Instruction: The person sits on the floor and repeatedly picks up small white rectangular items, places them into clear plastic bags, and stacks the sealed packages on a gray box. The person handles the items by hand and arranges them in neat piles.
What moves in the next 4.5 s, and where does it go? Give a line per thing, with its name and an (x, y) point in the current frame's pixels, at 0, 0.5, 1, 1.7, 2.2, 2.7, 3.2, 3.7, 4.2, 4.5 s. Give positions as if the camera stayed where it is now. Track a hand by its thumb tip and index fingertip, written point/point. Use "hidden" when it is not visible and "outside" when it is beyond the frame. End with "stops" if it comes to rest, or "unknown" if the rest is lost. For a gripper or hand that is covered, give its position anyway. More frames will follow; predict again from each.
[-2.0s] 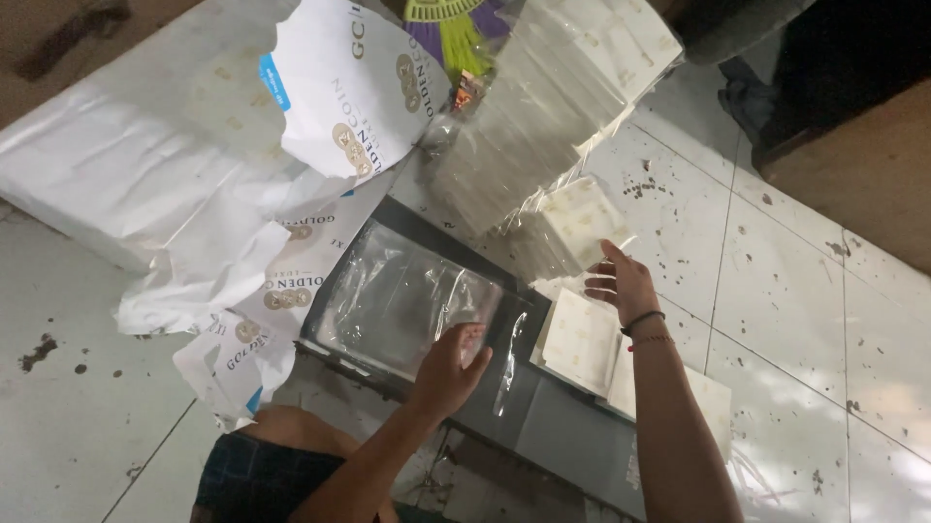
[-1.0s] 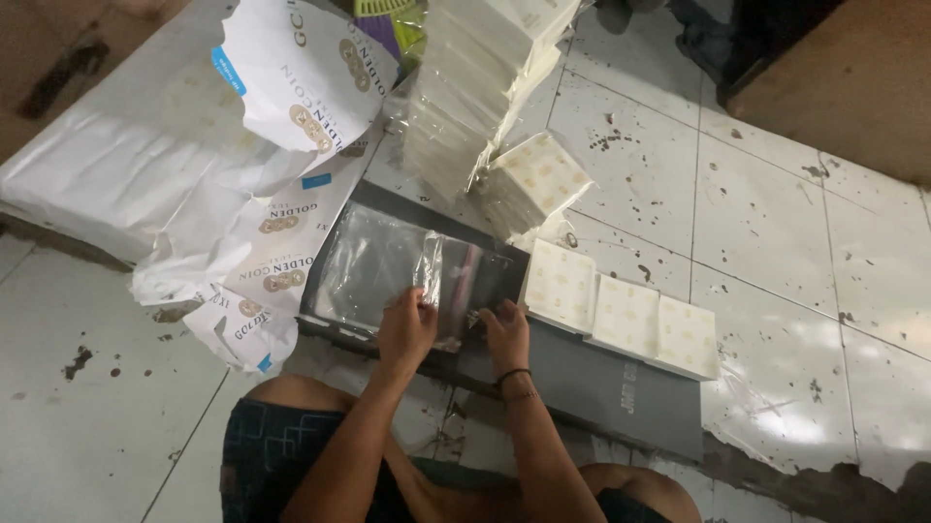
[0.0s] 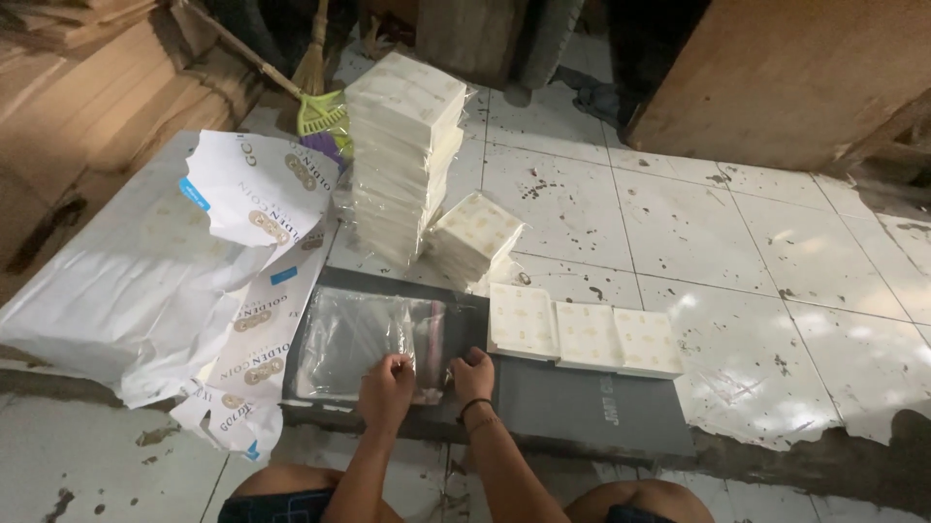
clear plastic bag: (429, 346) (432, 350) (430, 354) (442, 351) (571, 350) (658, 410) (634, 394) (581, 365) (530, 387) (526, 373)
left hand: (408, 361)/(407, 364) (409, 363)/(407, 363) (412, 362)/(401, 365) (412, 367)/(395, 360) (503, 425)/(507, 377) (561, 399)/(540, 392) (556, 360)/(537, 355) (540, 376)/(512, 346) (488, 380)/(482, 373) (475, 382)/(474, 372)
right hand: (455, 362)/(474, 350) (462, 363)/(476, 347) (443, 364)/(467, 342) (455, 363)/(454, 341) (568, 381)/(563, 364) (601, 387)/(585, 358) (598, 387)/(587, 385) (523, 394)/(524, 386) (509, 385)/(502, 384) (518, 390)/(517, 386)

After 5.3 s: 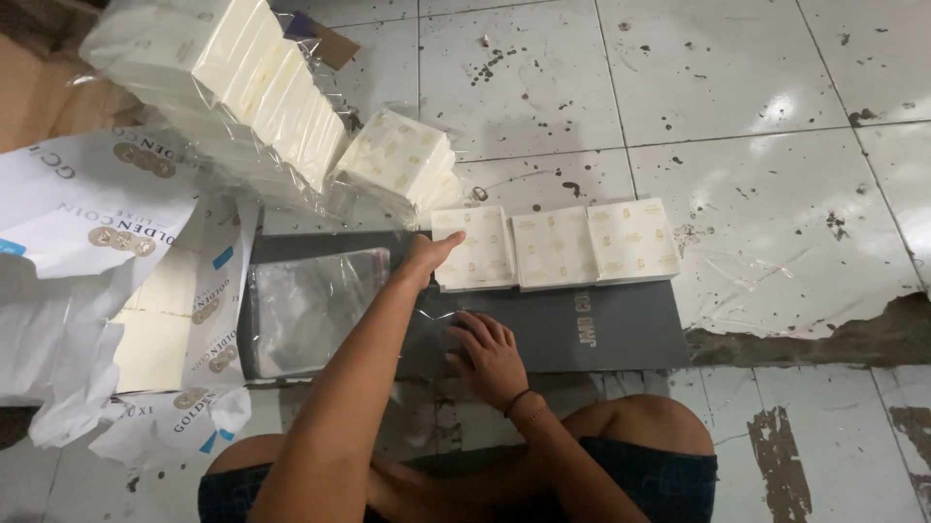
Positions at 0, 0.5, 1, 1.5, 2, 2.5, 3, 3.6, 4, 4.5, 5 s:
clear plastic bag: (441, 334) (437, 329) (442, 310) (442, 310) (442, 310) (442, 310) (442, 310) (442, 310) (442, 310) (442, 310) (439, 328)
stack of white patterned paper squares: (473, 247) (471, 245) (479, 247) (579, 305) (578, 318) (580, 325) (577, 320) (571, 319) (563, 312) (533, 318) (554, 326)
left hand: (465, 230)/(426, 242) (468, 229)/(426, 242) (488, 238)/(457, 233) (561, 323)/(557, 288) (586, 343)/(557, 289) (584, 349)/(568, 297) (581, 343)/(556, 303) (576, 342)/(553, 294) (572, 332)/(545, 305) (524, 346)/(522, 316) (468, 342)/(427, 312)
right hand: (447, 357)/(448, 329) (450, 356)/(450, 327) (460, 343)/(462, 314) (570, 331)/(584, 289) (588, 348)/(600, 307) (596, 341)/(600, 310) (583, 336)/(596, 309) (579, 334)/(587, 315) (593, 340)/(611, 296) (556, 348)/(555, 317) (573, 350)/(570, 325)

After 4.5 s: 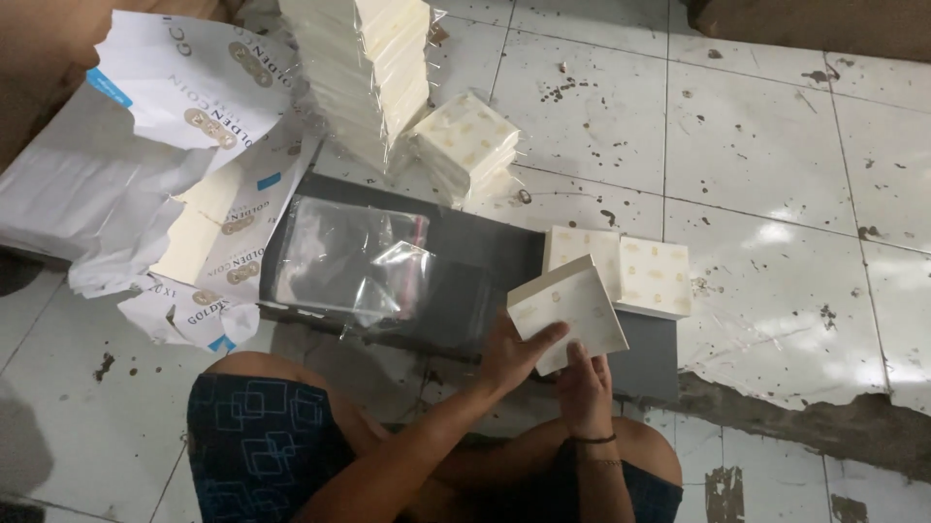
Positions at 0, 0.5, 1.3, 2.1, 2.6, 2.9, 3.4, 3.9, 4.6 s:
clear plastic bag: (436, 298) (447, 313) (470, 270) (465, 285) (461, 288) (458, 290) (455, 292) (461, 286) (477, 284)
stack of white patterned paper squares: (566, 312) (574, 330) (569, 342) (513, 359) (513, 354) (517, 348) (517, 351) (515, 343) (523, 341)
left hand: (562, 329)/(559, 307) (485, 326)/(454, 288) (489, 308)/(489, 296) (484, 307)/(485, 304) (486, 328)/(487, 323) (474, 328)/(478, 321) (459, 334)/(470, 323) (483, 338)/(491, 317) (494, 331)/(509, 311)
right hand: (577, 346)/(578, 321) (589, 353)/(587, 333) (585, 365)/(584, 346) (530, 368)/(528, 359) (528, 363)/(524, 359) (529, 358)/(530, 354) (529, 360)/(528, 360) (519, 357)/(534, 351) (526, 358)/(527, 348)

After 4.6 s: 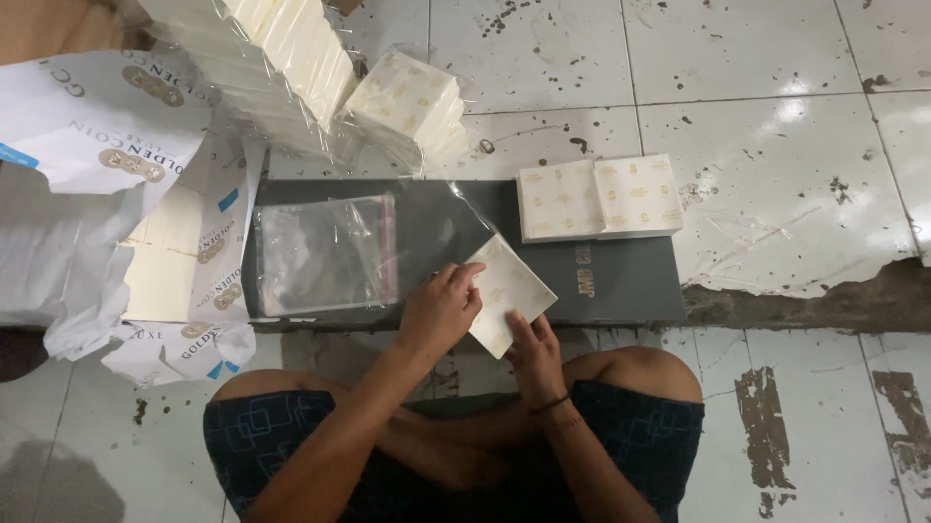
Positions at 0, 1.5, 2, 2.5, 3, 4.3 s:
clear plastic bag: (458, 247) (465, 253) (494, 263) (506, 265) (521, 255) (507, 271)
stack of white patterned paper squares: (503, 295) (475, 283) (496, 281) (495, 276) (506, 258) (504, 276)
left hand: (471, 293)/(481, 269) (444, 258)/(436, 269) (467, 267)/(467, 279) (494, 304)/(499, 301) (466, 279)/(433, 200) (488, 297)/(478, 262)
right hand: (510, 312)/(513, 300) (488, 314)/(504, 307) (504, 305)/(504, 292) (511, 305)/(508, 298) (529, 301)/(534, 262) (521, 298)/(521, 270)

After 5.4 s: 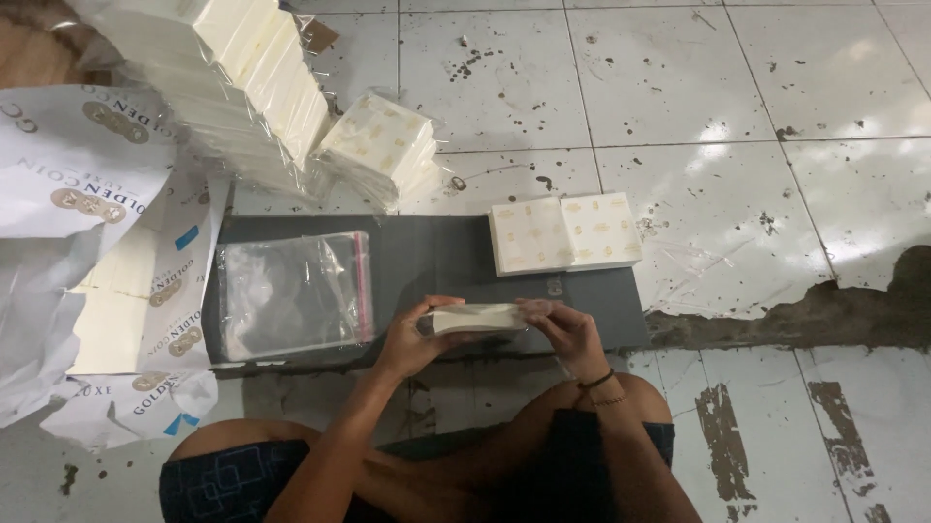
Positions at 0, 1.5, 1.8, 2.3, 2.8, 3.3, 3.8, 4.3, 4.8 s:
clear plastic bag: (480, 321) (435, 285) (434, 283) (429, 282) (432, 284) (431, 282) (429, 281) (435, 285) (435, 288)
stack of white patterned paper squares: (477, 320) (440, 303) stops
thin peel-off adhesive liner strip: hidden hidden hidden hidden hidden (382, 226) (485, 181) hidden hidden
left hand: (470, 338)/(458, 308) (386, 249)/(381, 264) (398, 241)/(387, 250) (377, 236)/(375, 245) (368, 246)/(368, 250) (370, 242)/(372, 243) (363, 245)/(368, 252) (380, 282)/(380, 287) (386, 300)/(384, 305)
right hand: (522, 312)/(520, 312) (469, 273)/(480, 259) (414, 238)/(414, 230) (377, 218)/(393, 251) (374, 240)/(377, 240) (367, 237)/(376, 237) (539, 180)/(539, 174) (589, 250)/(584, 239) (484, 274)/(487, 279)

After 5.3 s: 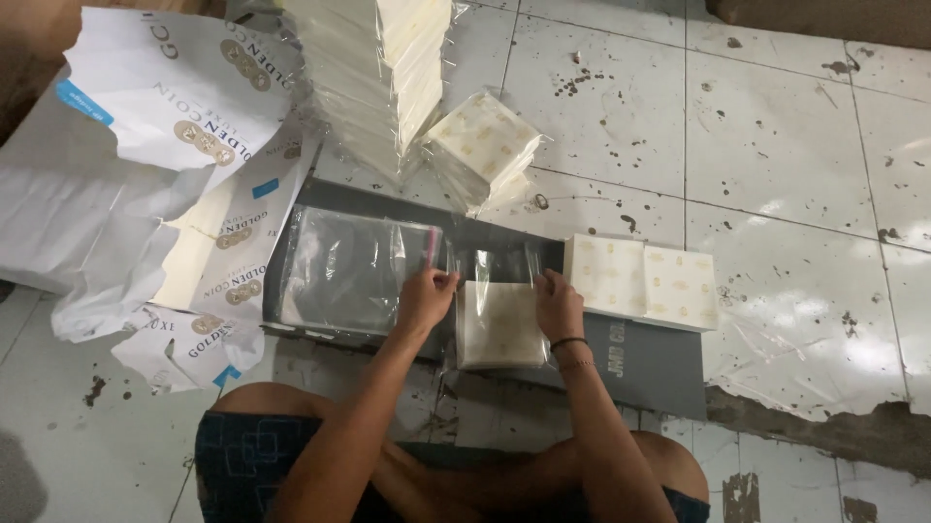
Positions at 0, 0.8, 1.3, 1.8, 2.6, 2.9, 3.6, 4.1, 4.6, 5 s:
clear plastic bag: (499, 309) (501, 312) (499, 317) (500, 322) (499, 332) (499, 331) (496, 333) (525, 335) (520, 344) (520, 332)
stack of white patterned paper squares: (500, 324) (502, 323) (502, 323) (502, 323) (501, 332) (500, 331) (496, 334) (526, 333) (520, 343) (520, 331)
left hand: (456, 272)/(449, 280) (451, 267)/(445, 270) (448, 278)/(450, 269) (442, 277)/(453, 282) (451, 312)/(433, 306) (453, 315)/(437, 309) (471, 319)/(459, 316) (501, 350)/(491, 312) (516, 370)/(505, 313) (515, 348)/(495, 327)
right hand: (541, 277)/(544, 273) (540, 272)/(538, 268) (542, 276)/(536, 274) (558, 280)/(540, 283) (546, 317)/(543, 311) (546, 317)/(541, 310) (534, 320)/(532, 328) (549, 353)/(558, 317) (530, 359)/(547, 309) (541, 350)/(540, 348)

